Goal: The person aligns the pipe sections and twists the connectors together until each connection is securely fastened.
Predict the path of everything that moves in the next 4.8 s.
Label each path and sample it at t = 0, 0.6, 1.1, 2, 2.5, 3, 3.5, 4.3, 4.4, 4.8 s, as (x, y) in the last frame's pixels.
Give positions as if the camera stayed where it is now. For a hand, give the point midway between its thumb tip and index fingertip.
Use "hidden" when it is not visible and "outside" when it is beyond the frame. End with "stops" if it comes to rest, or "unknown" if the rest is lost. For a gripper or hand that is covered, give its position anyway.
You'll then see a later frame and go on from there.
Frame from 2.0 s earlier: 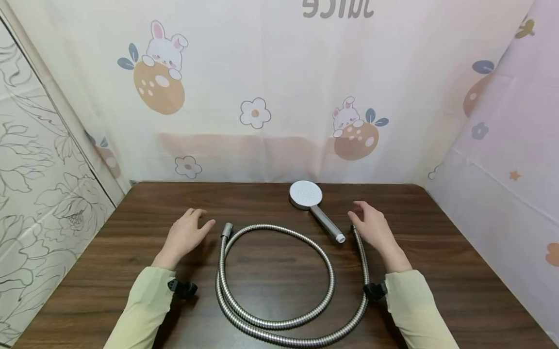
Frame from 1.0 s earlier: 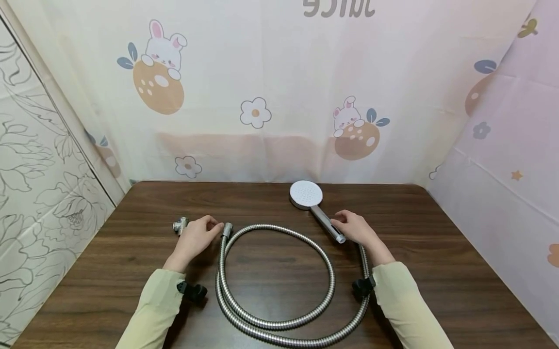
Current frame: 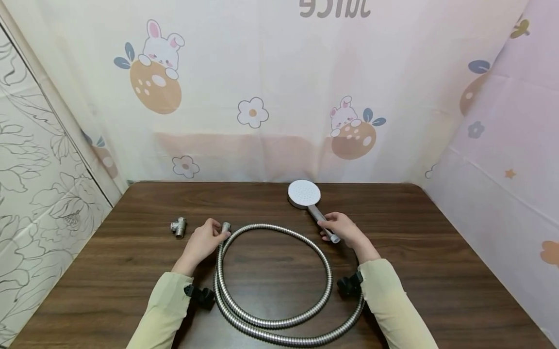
chrome handheld shower head: (312, 207) (311, 206) (309, 207) (305, 206) (304, 205) (302, 200) (302, 194) (300, 187) stops
coiled flexible metal shower hose: (274, 324) (274, 324) (275, 325) (275, 324) (277, 325) (279, 327) (282, 328) (284, 331) stops
left hand: (231, 231) (232, 228) (235, 226) (240, 225) (245, 225) (251, 225) (255, 227) (261, 231) (263, 231) (267, 233)
right hand: (330, 220) (326, 221) (322, 221) (315, 219) (313, 216) (308, 217) (306, 214) (300, 207) stops

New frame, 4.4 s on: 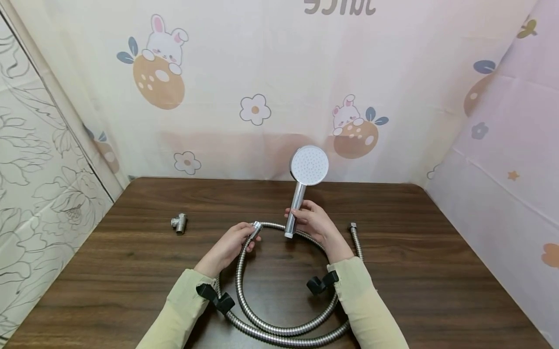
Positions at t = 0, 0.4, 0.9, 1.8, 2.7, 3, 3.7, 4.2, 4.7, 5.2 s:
left hand: (264, 231) (268, 233) (273, 235) (277, 233) (277, 232) (274, 231) (277, 231) (279, 232) (279, 232) (273, 230)

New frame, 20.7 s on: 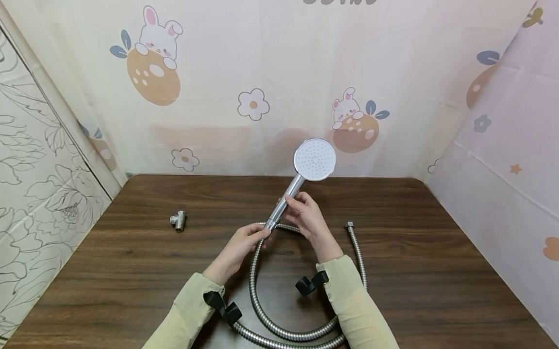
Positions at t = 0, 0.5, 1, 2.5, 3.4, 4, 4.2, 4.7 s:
chrome handheld shower head: (299, 179) (302, 182) (303, 184) (299, 188) (301, 192) (302, 196) stops
coiled flexible metal shower hose: (293, 336) (290, 332) (289, 332) (287, 323) (284, 318) (282, 314) stops
left hand: (279, 234) (275, 232) (274, 232) (266, 232) (261, 230) (258, 227) stops

